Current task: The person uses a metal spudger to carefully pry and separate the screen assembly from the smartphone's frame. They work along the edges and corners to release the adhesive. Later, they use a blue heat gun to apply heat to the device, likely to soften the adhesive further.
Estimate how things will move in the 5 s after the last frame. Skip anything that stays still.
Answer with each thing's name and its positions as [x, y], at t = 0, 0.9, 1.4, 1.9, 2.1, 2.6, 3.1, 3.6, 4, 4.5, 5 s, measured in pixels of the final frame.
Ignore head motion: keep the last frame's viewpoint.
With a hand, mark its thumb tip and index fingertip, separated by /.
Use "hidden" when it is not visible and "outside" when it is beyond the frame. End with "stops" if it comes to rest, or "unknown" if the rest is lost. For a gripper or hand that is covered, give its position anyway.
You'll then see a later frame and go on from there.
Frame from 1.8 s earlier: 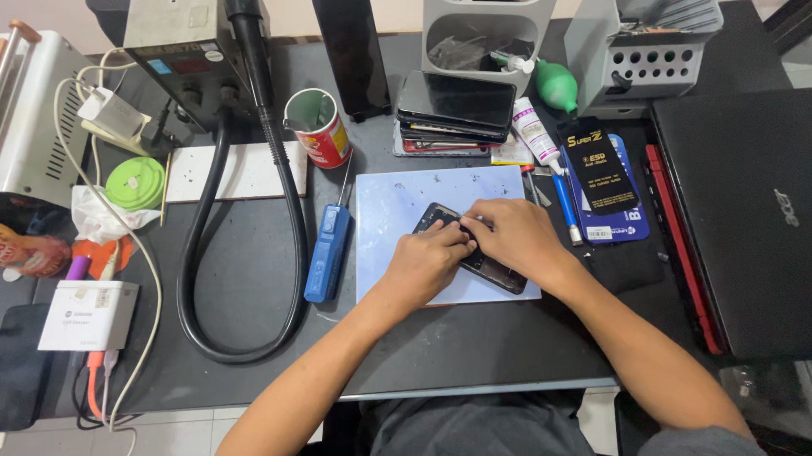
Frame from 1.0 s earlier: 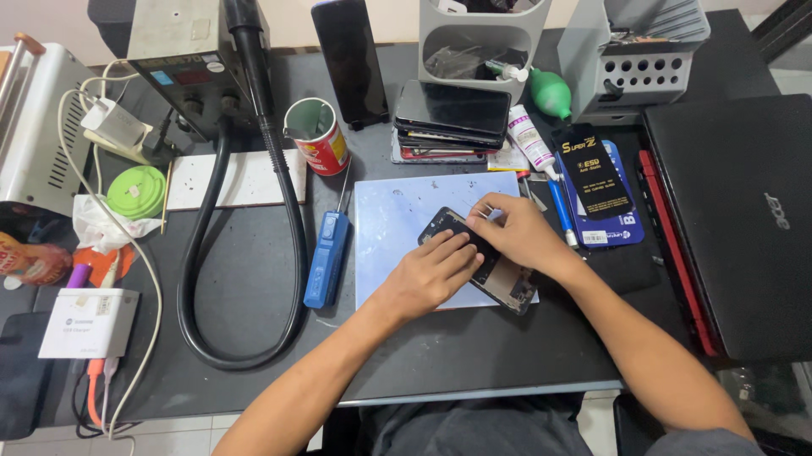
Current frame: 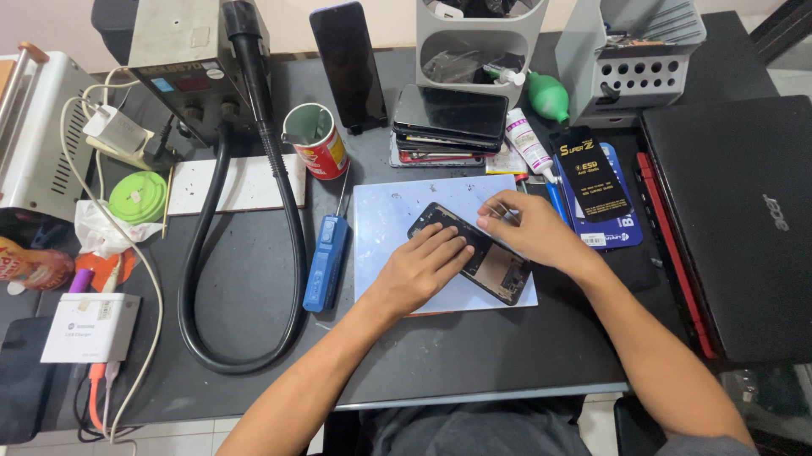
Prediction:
thin metal spudger: [502, 215] [496, 229] [495, 227] [489, 229] [490, 227] [483, 227] [483, 222] [486, 222] [488, 223] [484, 221] [474, 218]
right hand: [482, 223]/[484, 216] [479, 230]/[492, 225] [478, 227]/[492, 223] [474, 229]/[490, 225] [475, 228]/[489, 220] [467, 227]/[481, 222] [469, 222]/[482, 221] [473, 225]/[486, 223] [476, 229]/[489, 227] [469, 225]/[481, 220] [459, 220]/[472, 217]

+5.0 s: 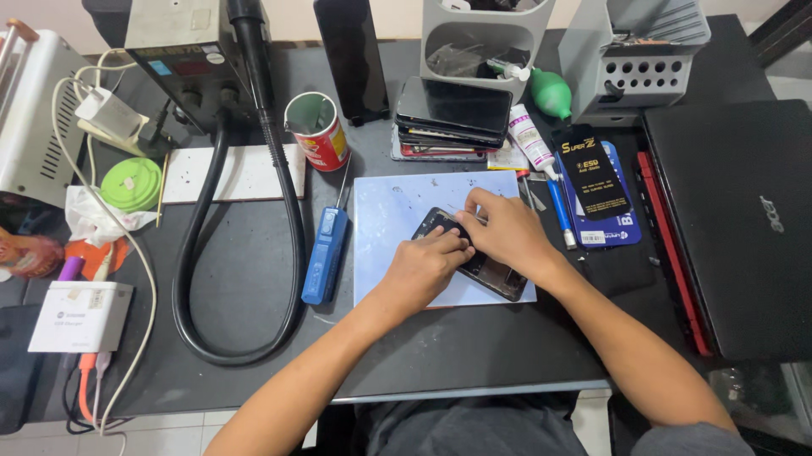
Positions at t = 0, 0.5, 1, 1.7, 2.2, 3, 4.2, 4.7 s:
black smartphone frame: [472, 256] [475, 256] [475, 258] [495, 270] [489, 268] [485, 264] [461, 237] [453, 242]
thin metal spudger: [472, 214] [483, 215] [489, 202] [481, 197] [484, 198] [496, 188] [512, 183] [510, 185]
left hand: [454, 259]/[471, 250] [457, 258]/[471, 251] [456, 269]/[473, 249] [467, 288]/[493, 265] [465, 282]/[486, 262] [463, 280]/[483, 258] [438, 201]/[457, 203] [458, 231]/[460, 210]
right hand: [457, 216]/[470, 213] [465, 217]/[479, 213] [466, 207]/[478, 206] [468, 209]/[468, 217] [465, 206]/[466, 209] [478, 188]/[474, 209] [490, 189]/[486, 188] [485, 184]/[477, 188]

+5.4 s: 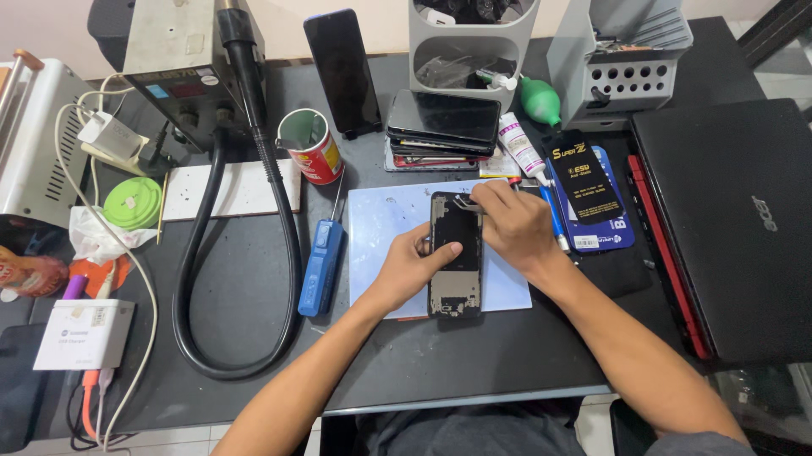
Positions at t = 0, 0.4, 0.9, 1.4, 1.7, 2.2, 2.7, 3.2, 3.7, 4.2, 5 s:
black smartphone frame: [455, 255] [450, 256] [443, 256] stops
thin metal spudger: [471, 205] [501, 198] [500, 200] [493, 208] [477, 212] [500, 202] [507, 195] [505, 199] [497, 206] stops
left hand: [460, 247]/[461, 234] [456, 244]/[459, 232] [449, 244]/[456, 229] [449, 240]/[456, 229] [453, 244]/[454, 236] [449, 241]/[455, 228] stops
right hand: [492, 208]/[477, 191] [482, 192]/[482, 186] [473, 197]/[472, 196] [474, 203]/[475, 195] [471, 212]/[475, 200] [479, 202]/[488, 195] [468, 195]/[472, 201] [473, 190]/[474, 186] [473, 207]/[461, 199] stops

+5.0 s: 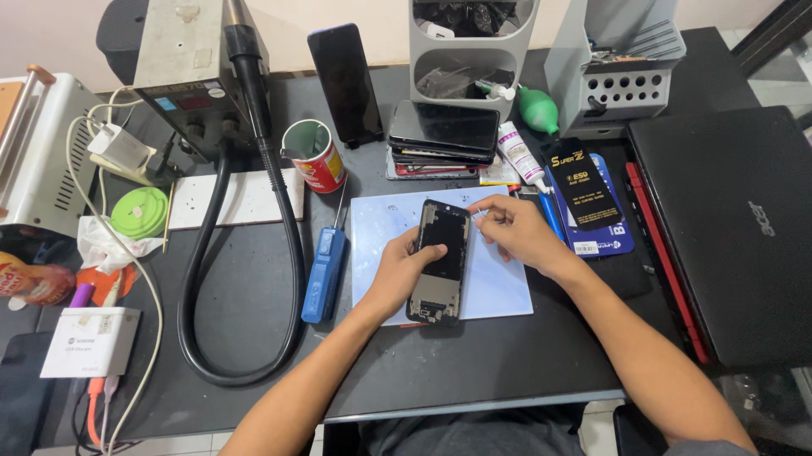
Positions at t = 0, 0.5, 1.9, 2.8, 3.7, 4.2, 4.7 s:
right hand: [473, 218]/[462, 210] [473, 221]/[464, 215] [465, 231]/[462, 225] [469, 224]/[459, 218] [477, 200]/[469, 198] [470, 223]/[458, 213] [466, 225]/[456, 215]

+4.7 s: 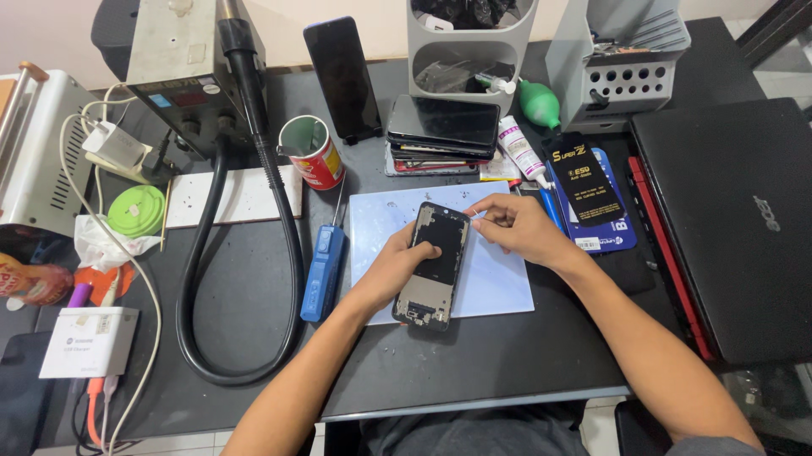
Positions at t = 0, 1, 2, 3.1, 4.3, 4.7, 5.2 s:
right hand: [466, 222]/[456, 211] [463, 230]/[462, 226] [484, 214]/[475, 209] [473, 230]/[465, 216] [474, 224]/[465, 212] [477, 227]/[471, 212] [491, 235]/[492, 220]

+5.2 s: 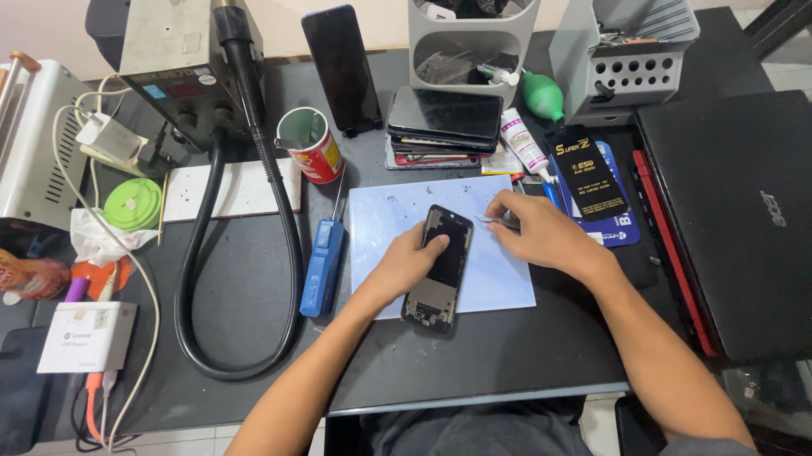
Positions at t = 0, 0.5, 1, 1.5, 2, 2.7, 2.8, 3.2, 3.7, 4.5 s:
right hand: [492, 229]/[493, 214] [478, 228]/[480, 217] [476, 226]/[468, 215] [475, 225]/[466, 215] [475, 223]/[469, 215] [470, 218]/[460, 208] [469, 219]/[459, 209] [468, 212]/[454, 200] [467, 212]/[473, 197] [467, 217]/[466, 210]

